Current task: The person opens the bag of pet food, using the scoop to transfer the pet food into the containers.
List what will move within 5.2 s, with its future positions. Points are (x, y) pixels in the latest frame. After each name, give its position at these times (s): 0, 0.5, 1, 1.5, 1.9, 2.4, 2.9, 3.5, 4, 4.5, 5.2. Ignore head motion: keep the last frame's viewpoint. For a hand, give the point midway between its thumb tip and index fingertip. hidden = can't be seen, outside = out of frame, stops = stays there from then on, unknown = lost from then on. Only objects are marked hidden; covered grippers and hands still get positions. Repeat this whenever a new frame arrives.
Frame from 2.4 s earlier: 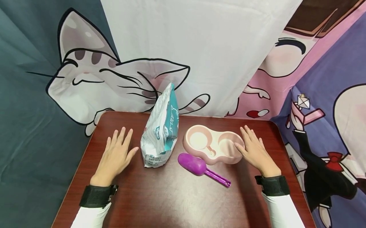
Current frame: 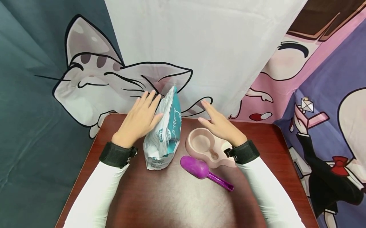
left hand: (156, 105) (160, 96) (166, 91) (170, 89) (171, 90) (173, 90) (171, 94) (170, 95) (170, 95) (168, 95) (166, 95)
right hand: (196, 110) (186, 103) (178, 97) (171, 91) (170, 89) (171, 88) (171, 89) (171, 90) (173, 91) (171, 92) (173, 94)

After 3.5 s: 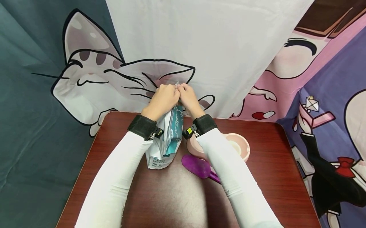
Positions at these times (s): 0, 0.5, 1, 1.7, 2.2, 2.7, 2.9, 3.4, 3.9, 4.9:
left hand: (172, 94) (172, 94) (169, 94) (167, 94) (167, 98) (162, 97) (164, 98) (166, 100) (158, 104) (154, 98)
right hand: (173, 88) (174, 89) (172, 91) (175, 93) (172, 95) (175, 97) (174, 96) (171, 98) (176, 100) (185, 104)

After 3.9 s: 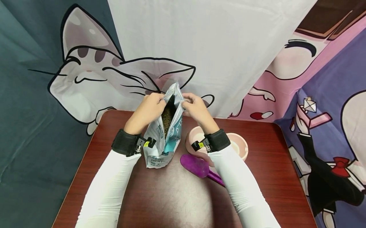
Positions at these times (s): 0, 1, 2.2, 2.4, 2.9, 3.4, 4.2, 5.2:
teal and white pet food bag: (165, 128) (166, 129) (166, 129) (166, 128) (166, 128) (165, 128) (149, 128) (156, 134)
left hand: (158, 103) (154, 97) (156, 98) (156, 106) (149, 102) (141, 108) (142, 102) (156, 118)
right hand: (176, 99) (185, 103) (185, 104) (185, 111) (187, 107) (184, 114) (168, 142) (183, 149)

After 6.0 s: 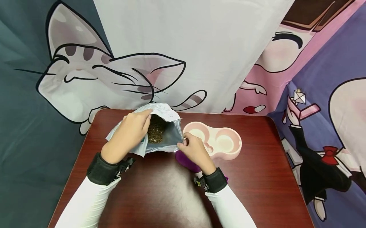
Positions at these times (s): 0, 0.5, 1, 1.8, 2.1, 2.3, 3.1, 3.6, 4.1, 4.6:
teal and white pet food bag: (148, 130) (147, 130) (146, 129) (141, 126) stops
purple plastic scoop: (196, 165) (196, 165) (196, 165) (197, 165) (197, 165) (197, 165) (190, 176) (192, 174) (197, 165) (196, 165)
left hand: (147, 113) (147, 113) (142, 109) (136, 103) stops
right hand: (176, 142) (177, 145) (184, 143) (204, 168) (203, 172) (202, 171) (195, 181) (197, 178) (200, 173) (200, 172)

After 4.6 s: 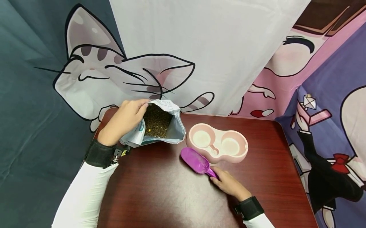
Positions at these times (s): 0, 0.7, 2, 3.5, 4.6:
purple plastic scoop: (201, 166) (208, 160) (214, 144) (199, 140) (180, 136)
left hand: (145, 102) (145, 103) (146, 104) (151, 108) (151, 111)
right hand: (205, 173) (213, 171) (220, 153) (210, 147) (187, 142)

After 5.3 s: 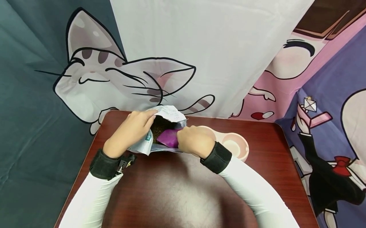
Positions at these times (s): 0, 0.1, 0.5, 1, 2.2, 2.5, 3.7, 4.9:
purple plastic scoop: (174, 139) (173, 139) (171, 139) (168, 139) (164, 138) (164, 137) (164, 135) (167, 132)
right hand: (180, 145) (179, 145) (174, 143) (171, 144) (165, 142) (166, 143) (165, 140) (172, 141)

